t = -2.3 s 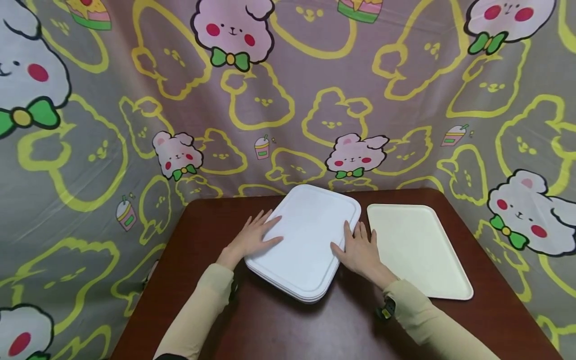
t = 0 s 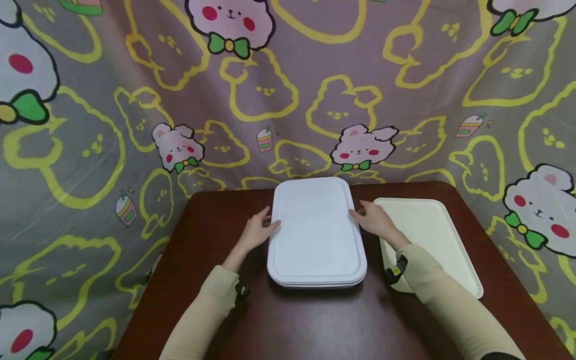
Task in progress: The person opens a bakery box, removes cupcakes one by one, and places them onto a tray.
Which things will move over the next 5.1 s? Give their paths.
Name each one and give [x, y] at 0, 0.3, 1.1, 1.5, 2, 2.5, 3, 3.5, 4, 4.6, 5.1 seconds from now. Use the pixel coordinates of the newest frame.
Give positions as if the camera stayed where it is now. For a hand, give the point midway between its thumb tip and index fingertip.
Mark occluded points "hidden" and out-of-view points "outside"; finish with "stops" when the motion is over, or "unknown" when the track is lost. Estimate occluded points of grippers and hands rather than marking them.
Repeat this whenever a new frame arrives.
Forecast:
white box lid: [316, 230] [315, 230] [303, 224] [284, 228] [258, 232] [235, 234] [226, 230] [227, 233] [228, 242] stops
left hand: [274, 213] [276, 215] [260, 212] [242, 216] [216, 220] [200, 221] [197, 225] [202, 230] [208, 236] [211, 240] [220, 234]
right hand: [356, 206] [350, 214] [342, 203] [322, 204] [296, 206] [272, 208] [250, 222] [250, 234] [253, 245] [253, 254] [252, 226]

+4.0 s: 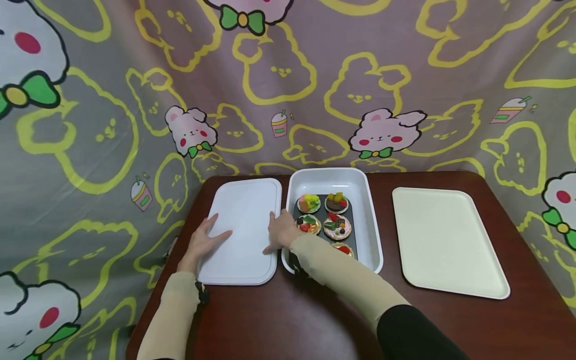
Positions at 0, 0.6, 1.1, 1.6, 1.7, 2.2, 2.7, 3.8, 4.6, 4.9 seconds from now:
chocolate cupcake with fruit topping: [337, 203] [337, 203] [337, 203] [337, 203] [337, 203] [337, 203] [334, 203] [344, 187] [379, 184] [402, 189]
left hand: [221, 223] [224, 226] [234, 222] [279, 230] [287, 235] [308, 252] unknown
right hand: [266, 234] [266, 242] [265, 215] [310, 193] [315, 194] [330, 203] [333, 207] [339, 191] [373, 185] [395, 188]

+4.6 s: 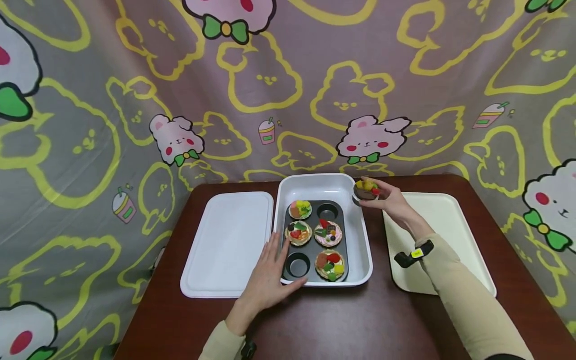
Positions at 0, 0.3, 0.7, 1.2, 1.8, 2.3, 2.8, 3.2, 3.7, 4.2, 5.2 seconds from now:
chocolate cupcake with fruit topping: [366, 190] [389, 195] [419, 197] [437, 199] stops
right hand: [362, 190] [383, 193] [412, 195] [429, 197] [440, 200] [433, 201] [435, 201] [442, 195] [397, 199] [345, 223] [322, 234]

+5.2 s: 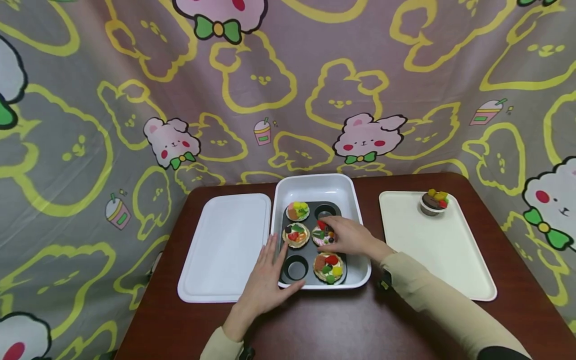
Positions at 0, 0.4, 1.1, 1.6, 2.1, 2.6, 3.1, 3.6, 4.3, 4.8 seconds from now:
pink cupcake with strawberry and berries: [325, 234] [325, 235] [327, 229] [331, 222] [349, 210] [383, 199] [397, 198] stops
right hand: [319, 235] [320, 236] [321, 229] [325, 224] [343, 209] [377, 195] [392, 194] [391, 196] [392, 197] [396, 192]

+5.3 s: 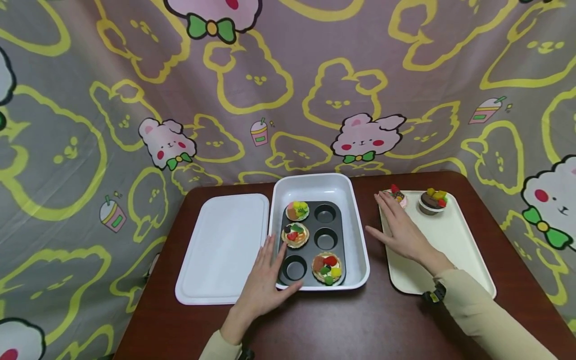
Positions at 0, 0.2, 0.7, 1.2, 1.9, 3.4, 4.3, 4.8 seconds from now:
cream cupcake with red, yellow and green fruit: [327, 267] [327, 267] [327, 267] [327, 267] [329, 267] [333, 251] [350, 228] [372, 226]
right hand: [372, 213] [360, 227] [335, 259] [323, 267] [326, 267] [328, 255] [353, 228] [372, 227]

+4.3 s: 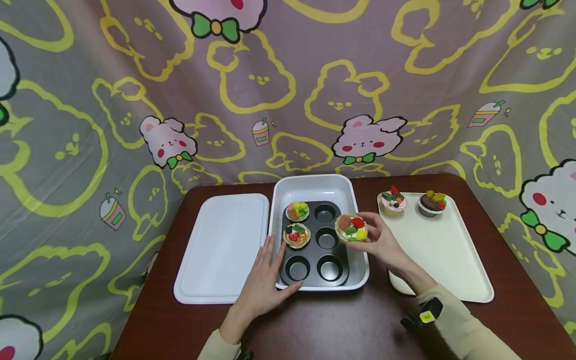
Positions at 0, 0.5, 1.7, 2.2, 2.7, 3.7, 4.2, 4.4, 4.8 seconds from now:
cream cupcake with red, yellow and green fruit: [351, 229] [373, 227] [433, 228] [438, 229] stops
right hand: [354, 228] [373, 227] [432, 229] [439, 229] [440, 228] [407, 211] [343, 207] [324, 204] [305, 208]

